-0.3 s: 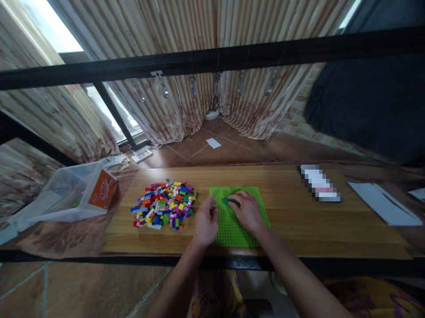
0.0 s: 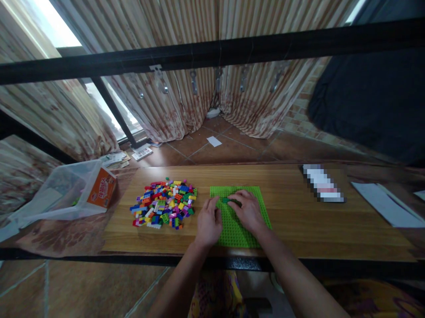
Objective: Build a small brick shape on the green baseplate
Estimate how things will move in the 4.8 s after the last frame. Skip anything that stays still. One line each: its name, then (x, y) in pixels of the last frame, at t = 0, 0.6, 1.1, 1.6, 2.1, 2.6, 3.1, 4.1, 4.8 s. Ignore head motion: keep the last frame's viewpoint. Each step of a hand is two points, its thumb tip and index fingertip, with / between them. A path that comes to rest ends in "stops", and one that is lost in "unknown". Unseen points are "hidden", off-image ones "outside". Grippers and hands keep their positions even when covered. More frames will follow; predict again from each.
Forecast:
left hand: (217, 211)/(221, 198) (220, 213)/(224, 200) (224, 214)/(227, 201) (224, 214)/(229, 203) (224, 215)/(230, 202) (218, 212)/(222, 197) (221, 214)/(226, 202) (215, 213)/(219, 199) (229, 219)/(231, 207)
right hand: (229, 202)/(227, 199) (229, 202)/(227, 199) (230, 202)/(227, 199) (230, 201)/(227, 201) (230, 200)/(228, 200) (234, 201)/(230, 195) (231, 202)/(229, 200) (240, 200)/(234, 195) (222, 202)/(214, 200)

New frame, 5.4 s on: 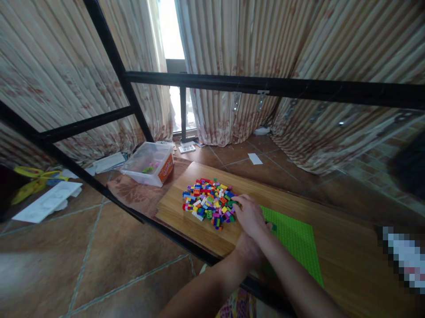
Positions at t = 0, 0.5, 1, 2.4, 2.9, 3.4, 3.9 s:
small purple brick: hidden hidden hidden (249, 232) (242, 225) (247, 215) (247, 215)
yellow brick: hidden hidden (232, 200) (246, 232) (238, 226) (236, 225) (234, 224)
right hand: (234, 204)/(229, 200) (216, 199)/(207, 197) (233, 205)/(231, 205) (258, 240)/(252, 242) (261, 242)/(257, 238) (260, 246)/(258, 239) (259, 251)/(254, 249)

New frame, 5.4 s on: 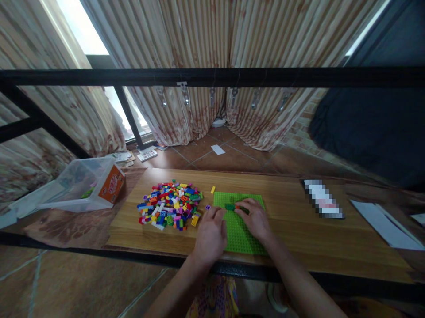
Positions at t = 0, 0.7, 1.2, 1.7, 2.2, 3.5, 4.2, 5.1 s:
left hand: (221, 221)/(227, 212) (228, 227)/(235, 208) (230, 226)/(235, 208) (227, 223)/(231, 206) (229, 224)/(234, 207) (230, 220)/(235, 212) (233, 223)/(237, 209) (235, 224)/(238, 209)
right hand: (236, 209)/(234, 206) (238, 208)/(235, 207) (239, 209)/(235, 208) (241, 209)/(240, 202) (248, 207)/(241, 204) (244, 208)/(238, 206) stops

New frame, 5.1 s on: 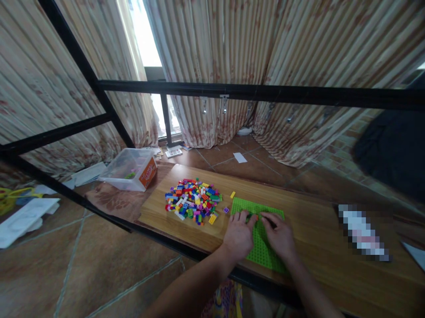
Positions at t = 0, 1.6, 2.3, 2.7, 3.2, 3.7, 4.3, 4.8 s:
yellow rectangular brick: hidden hidden hidden hidden hidden hidden (215, 214) (218, 229)
dark blue brick: hidden (227, 194) (233, 228) (224, 229) (227, 220) (222, 216) stops
light blue brick: hidden (223, 190) (228, 222) (219, 224) (205, 215) (205, 215) hidden hidden
right hand: (264, 218)/(260, 214) (230, 197)/(227, 195) (236, 232)/(231, 228) (226, 230)/(223, 228) (228, 222)/(227, 222) (224, 219)/(220, 215) (227, 219)/(226, 213) (225, 223)/(221, 215)

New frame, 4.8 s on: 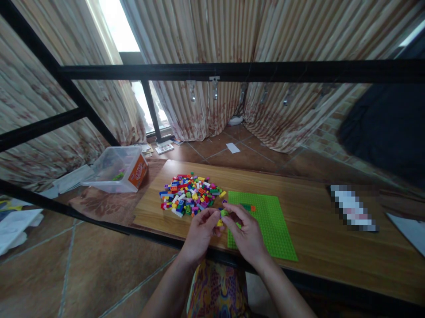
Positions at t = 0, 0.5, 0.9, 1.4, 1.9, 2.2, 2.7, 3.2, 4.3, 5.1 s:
yellow rectangular brick: (219, 223) (216, 222) (214, 223) (207, 213) (204, 210) (203, 209) (222, 219) (257, 229) (260, 208) (261, 208)
small lilac brick: (222, 214) (226, 215) (223, 215) (226, 203) (225, 201) (223, 202) (221, 202) stops
left hand: (223, 212)/(223, 216) (220, 211)/(223, 214) (226, 217)/(226, 219) (214, 208)/(215, 207) (214, 205)/(213, 199) (208, 209)/(207, 199) (222, 224)/(223, 202) (240, 231)/(239, 214) (258, 224)/(258, 207) (257, 224)/(257, 208)
right hand: (226, 217)/(220, 209) (231, 213)/(226, 215) (227, 215)/(225, 218) (225, 207)/(224, 206) (226, 203)/(222, 198) (225, 204)/(219, 199) (229, 225)/(219, 213) (260, 232)/(255, 227) (262, 209)/(258, 206) (261, 210)/(257, 206)

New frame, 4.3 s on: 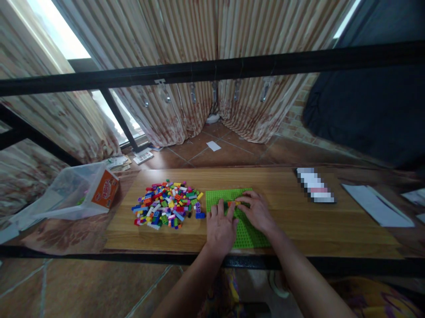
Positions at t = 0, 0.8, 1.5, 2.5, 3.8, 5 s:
gray brick: hidden hidden hidden hidden (212, 229) (253, 261)
left hand: (235, 220)/(234, 203) (234, 220)/(234, 204) (217, 246)/(216, 225) (184, 217)/(186, 203) (209, 236)/(214, 224) (195, 232)/(201, 222)
right hand: (239, 204)/(235, 201) (238, 205)/(235, 201) (237, 199)/(237, 201) (240, 201)/(240, 201) (231, 221)/(228, 213) (249, 262)/(246, 245)

